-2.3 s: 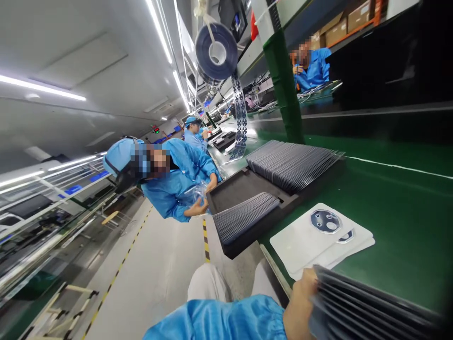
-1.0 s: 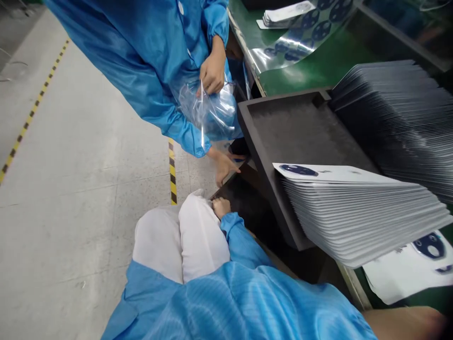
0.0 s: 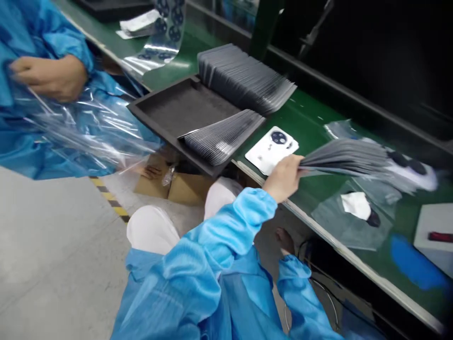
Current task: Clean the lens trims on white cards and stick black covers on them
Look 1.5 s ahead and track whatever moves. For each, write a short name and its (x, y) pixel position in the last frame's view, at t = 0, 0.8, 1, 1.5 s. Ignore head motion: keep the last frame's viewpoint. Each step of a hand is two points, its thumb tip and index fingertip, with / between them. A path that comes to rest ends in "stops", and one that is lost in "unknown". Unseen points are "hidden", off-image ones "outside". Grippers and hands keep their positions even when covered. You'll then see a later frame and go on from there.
stack of white cards: (343, 158) (309, 148) stops
left hand: (308, 170)/(307, 160) (294, 161)/(289, 151) (293, 159)/(288, 150) (295, 158)/(291, 146)

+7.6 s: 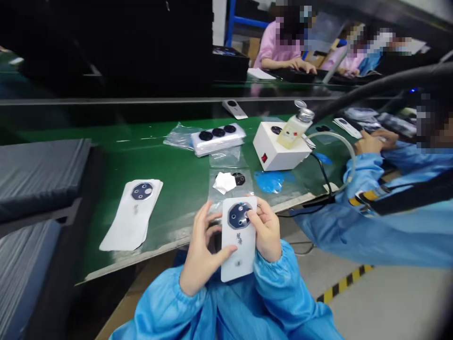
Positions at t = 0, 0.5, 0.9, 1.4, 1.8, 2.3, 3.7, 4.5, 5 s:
white card with octagonal lens trim: (239, 238) (238, 249) (237, 251) (235, 254) (233, 258) (236, 260) (239, 266) (370, 232) (298, 257)
thin blue protective film: (240, 215) (238, 223) (240, 227) (242, 233) (241, 234) (243, 236) (279, 177) hidden hidden
left hand: (239, 247)/(219, 209) (236, 238)/(223, 203) (236, 241)/(230, 207) (236, 248)/(234, 214) (235, 248)/(229, 212) (241, 249)/(233, 215) (243, 247)/(210, 203) (376, 226)/(348, 193) (308, 241)/(284, 208)
right hand: (244, 211)/(244, 197) (247, 230)/(243, 212) (249, 233)/(243, 224) (249, 220)/(252, 223) (247, 224)/(249, 227) (249, 226)/(252, 230) (277, 179)/(281, 175) (268, 180)/(272, 174) (271, 182)/(273, 175)

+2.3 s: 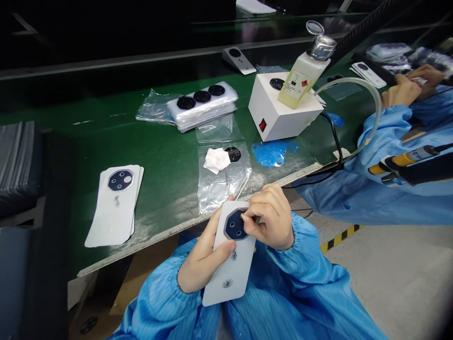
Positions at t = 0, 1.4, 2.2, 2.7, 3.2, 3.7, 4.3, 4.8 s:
white card with octagonal lens trim: (230, 251) (232, 263) (394, 206) (303, 241) (221, 251) (208, 253) (204, 243) (208, 238)
thin blue protective film: (237, 225) (281, 148) hidden hidden hidden hidden hidden hidden
left hand: (236, 237)/(226, 198) (232, 248)/(194, 190) (400, 197)/(364, 158) (315, 222)/(287, 183) (213, 231)/(181, 185) (204, 237)/(176, 189) (202, 225)/(167, 185) (210, 228)/(177, 192)
right hand: (243, 212)/(248, 216) (277, 149)/(282, 145) (267, 152)/(272, 145) (271, 154)/(273, 145) (224, 158)/(220, 152) (219, 157)/(220, 150) (229, 155)/(228, 158) (214, 196)/(219, 196)

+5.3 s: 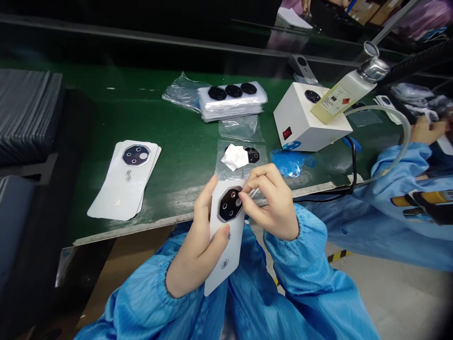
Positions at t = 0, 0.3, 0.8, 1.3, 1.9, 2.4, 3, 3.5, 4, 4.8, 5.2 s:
white card with octagonal lens trim: (226, 235) (223, 234) (225, 232) (231, 220) (225, 230) (221, 239) (230, 248) (236, 251) (254, 254) (206, 230) (193, 199)
left hand: (227, 223)/(213, 179) (227, 221)/(217, 178) (227, 222)/(212, 179) (232, 232)/(221, 191) (227, 226)/(225, 184) (224, 226)/(210, 179) (233, 233)/(218, 183) (237, 240)/(222, 188) (253, 250)/(233, 191) (208, 215)/(170, 170) (193, 181)/(159, 148)
right hand: (243, 191)/(246, 196) (243, 191)/(246, 196) (248, 193)/(250, 193) (242, 195)/(246, 200) (245, 196)/(248, 201) (249, 198)/(253, 202) (249, 204)/(256, 195) (252, 189)/(256, 194) (246, 152)/(247, 160) (244, 155)/(245, 161) (241, 149)/(242, 152)

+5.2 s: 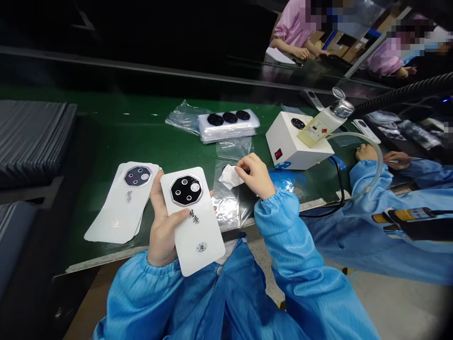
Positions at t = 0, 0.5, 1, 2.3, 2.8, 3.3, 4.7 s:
left hand: (193, 203)/(163, 172) (197, 201)/(172, 173) (197, 204)/(172, 174) (198, 204)/(173, 173) stops
right hand: (237, 169)/(238, 172) (228, 169)/(234, 169) (236, 165)/(240, 166) (230, 180)/(230, 181) (229, 180)/(230, 184) (230, 178)/(230, 180) (229, 178)/(229, 178)

